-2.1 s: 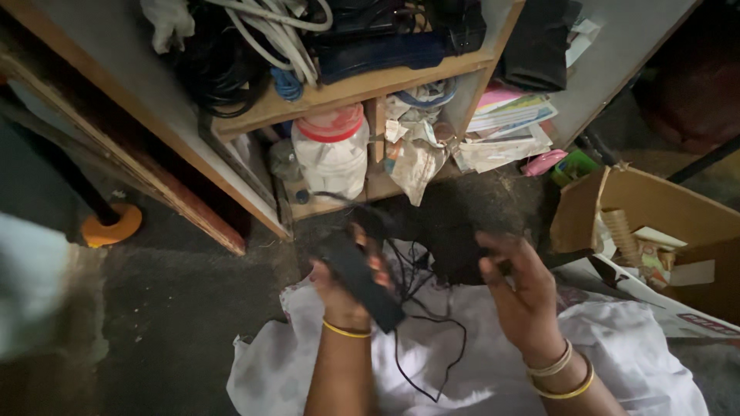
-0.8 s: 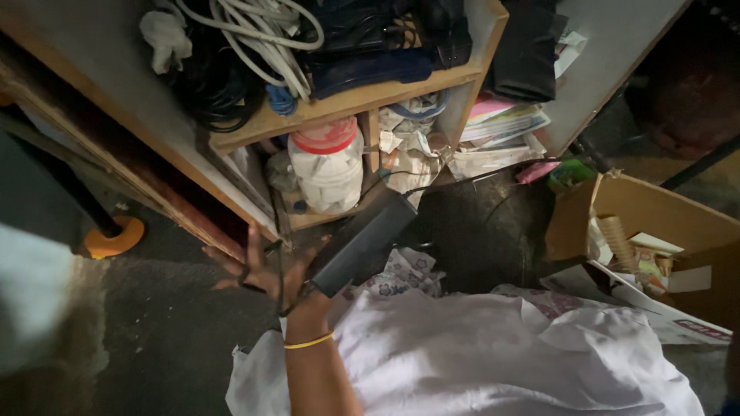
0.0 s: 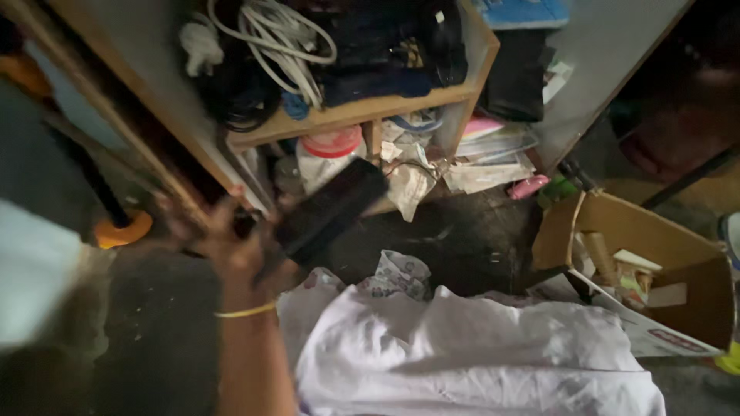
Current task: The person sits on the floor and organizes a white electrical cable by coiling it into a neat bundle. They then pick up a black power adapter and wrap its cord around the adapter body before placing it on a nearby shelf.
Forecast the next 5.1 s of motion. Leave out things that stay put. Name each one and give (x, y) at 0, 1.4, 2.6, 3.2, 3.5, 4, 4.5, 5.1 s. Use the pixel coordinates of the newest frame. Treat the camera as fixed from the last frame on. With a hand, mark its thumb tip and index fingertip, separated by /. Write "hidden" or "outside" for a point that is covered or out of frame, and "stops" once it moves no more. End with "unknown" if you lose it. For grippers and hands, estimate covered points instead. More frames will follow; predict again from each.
black power adapter with cord: (331, 211) (398, 160) (406, 221) (412, 267) (431, 258) (434, 262) (438, 286) (437, 276)
left hand: (273, 201)/(256, 182) (348, 210)/(346, 197) (370, 251)/(371, 222) (389, 275)/(355, 247) (420, 307)/(386, 247) (431, 301)/(405, 244) (444, 324)/(430, 274) (435, 300)/(425, 251)
right hand: (651, 184)/(649, 174) (517, 230)/(484, 247) (536, 240)/(534, 210) (447, 280)/(441, 273) (456, 264)/(460, 273) (493, 257)/(480, 254) (472, 250)/(455, 248) (439, 292)/(436, 278)

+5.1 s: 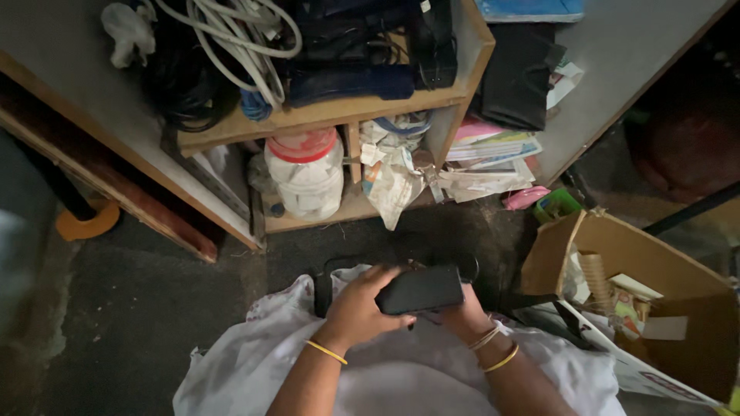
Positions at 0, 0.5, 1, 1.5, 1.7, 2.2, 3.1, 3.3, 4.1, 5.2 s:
black power adapter with cord: (420, 290) (411, 274) (394, 267) (420, 315) (416, 292) (390, 254) (408, 262) (414, 268) (390, 259) (380, 247)
left hand: (411, 320)/(405, 265) (404, 307)/(391, 258) (382, 296)/(376, 251) (400, 345)/(413, 290) (404, 330)/(405, 278) (393, 284)/(379, 248) (395, 297)/(402, 263) (396, 304)/(406, 267) (393, 291)/(378, 246) (383, 277)/(367, 244)
right hand: (423, 304)/(420, 290) (437, 296)/(429, 293) (459, 297)/(446, 289) (457, 290)/(455, 284) (466, 269)/(456, 266) (429, 287)/(453, 240) (430, 292)/(436, 252) (434, 293)/(436, 257) (427, 288)/(426, 281) (463, 264)/(465, 262)

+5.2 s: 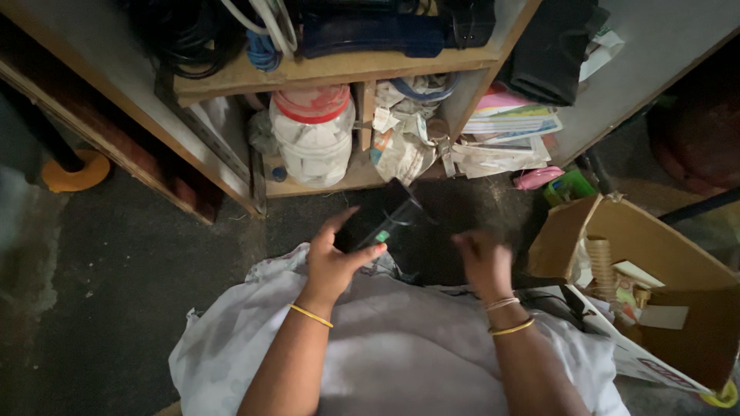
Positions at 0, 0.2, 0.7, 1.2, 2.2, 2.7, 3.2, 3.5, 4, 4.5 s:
black power adapter with cord: (377, 218) (363, 210) (418, 272) (424, 273) (418, 268) (431, 290) (392, 226) (380, 217) (385, 241) (418, 280)
left hand: (381, 249)/(365, 215) (367, 238)/(343, 208) (400, 296)/(409, 250) (415, 304)/(416, 255) (402, 290)/(404, 247) (415, 316)/(424, 262) (395, 254)/(377, 214) (387, 244)/(364, 207) (381, 260)/(378, 218) (404, 310)/(415, 261)
right hand: (461, 240)/(462, 238) (440, 264)/(432, 257) (466, 264)/(458, 256) (468, 250)/(451, 241) (460, 252)/(464, 245) (454, 249)/(453, 250) (436, 254)/(431, 246) (424, 264)/(421, 249) (441, 267)/(433, 256) (455, 254)/(448, 247)

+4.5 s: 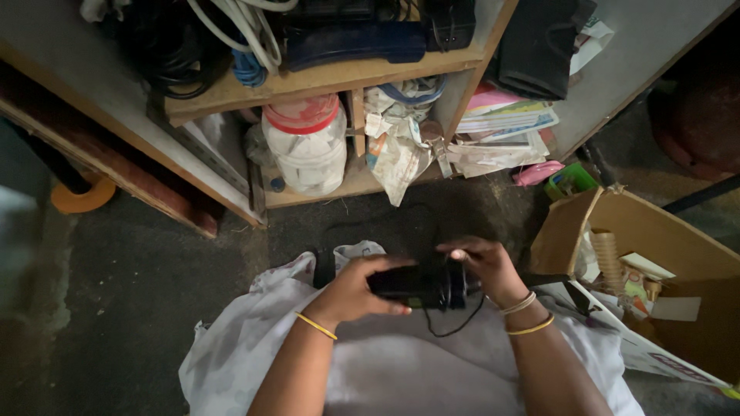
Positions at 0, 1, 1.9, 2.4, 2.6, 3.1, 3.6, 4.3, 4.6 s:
black power adapter with cord: (417, 285) (362, 217) (438, 300) (409, 260) (369, 223) (329, 208) (424, 271) (415, 271) (397, 235)
left hand: (403, 316)/(413, 267) (368, 241)/(341, 208) (420, 325)/(435, 277) (407, 293)/(398, 243) (378, 255)/(356, 219) (341, 230)/(319, 205) (402, 295)/(405, 249) (408, 304)/(409, 254) (392, 268)/(384, 232)
right hand: (455, 258)/(448, 251) (427, 298)/(422, 291) (462, 258)/(461, 249) (446, 260)/(442, 252) (433, 269)/(429, 258) (440, 271)/(436, 260) (480, 256)/(476, 252) (464, 260)/(456, 245) (450, 255)/(449, 239)

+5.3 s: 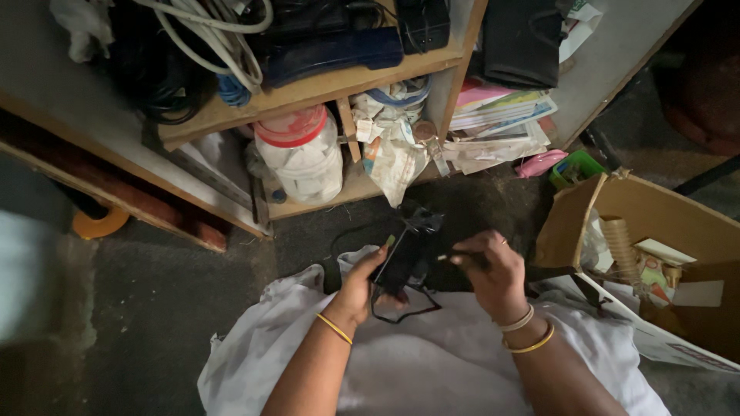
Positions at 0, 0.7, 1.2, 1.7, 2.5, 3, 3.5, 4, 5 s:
black power adapter with cord: (405, 254) (412, 265) (410, 265) (407, 271) (423, 288) (395, 247) (437, 291) (407, 265) (407, 253)
left hand: (379, 251)/(401, 257) (388, 256)/(405, 275) (390, 257)/(406, 274) (390, 264)/(409, 278) (398, 277)/(412, 297) (362, 248)/(393, 250) (401, 276)/(430, 304) (371, 262)/(400, 276) (409, 267)/(408, 262)
right hand: (457, 257)/(462, 247) (457, 251)/(462, 243) (452, 249)/(455, 238) (479, 239)/(480, 232) (503, 243)/(460, 242) (450, 260)/(434, 238) (455, 250)/(454, 239) (478, 249)/(455, 226) (475, 240)/(470, 235)

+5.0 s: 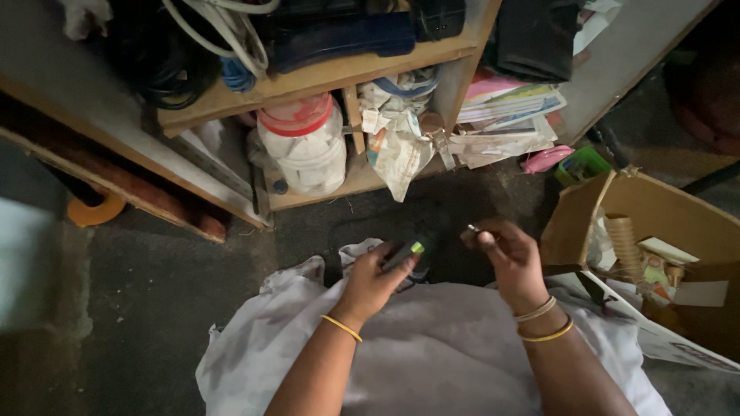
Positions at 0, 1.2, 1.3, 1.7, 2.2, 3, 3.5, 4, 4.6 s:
black power adapter with cord: (410, 247) (414, 250) (413, 254) (408, 265) (409, 260) (411, 262) (413, 252) (414, 253) (411, 266)
left hand: (413, 262)/(411, 256) (415, 276)/(397, 243) (414, 278)/(399, 249) (412, 270)/(406, 259) (412, 275)/(399, 253) (414, 273)/(405, 259) (413, 270)/(403, 250) (415, 271)/(405, 259) (405, 260)/(409, 235)
right hand: (481, 237)/(476, 231) (455, 249)/(452, 240) (453, 252)/(449, 243) (437, 260)/(434, 253) (442, 268)/(432, 259) (442, 264)/(437, 256) (439, 259)/(447, 254) (435, 258)/(438, 252) (437, 259)/(447, 240)

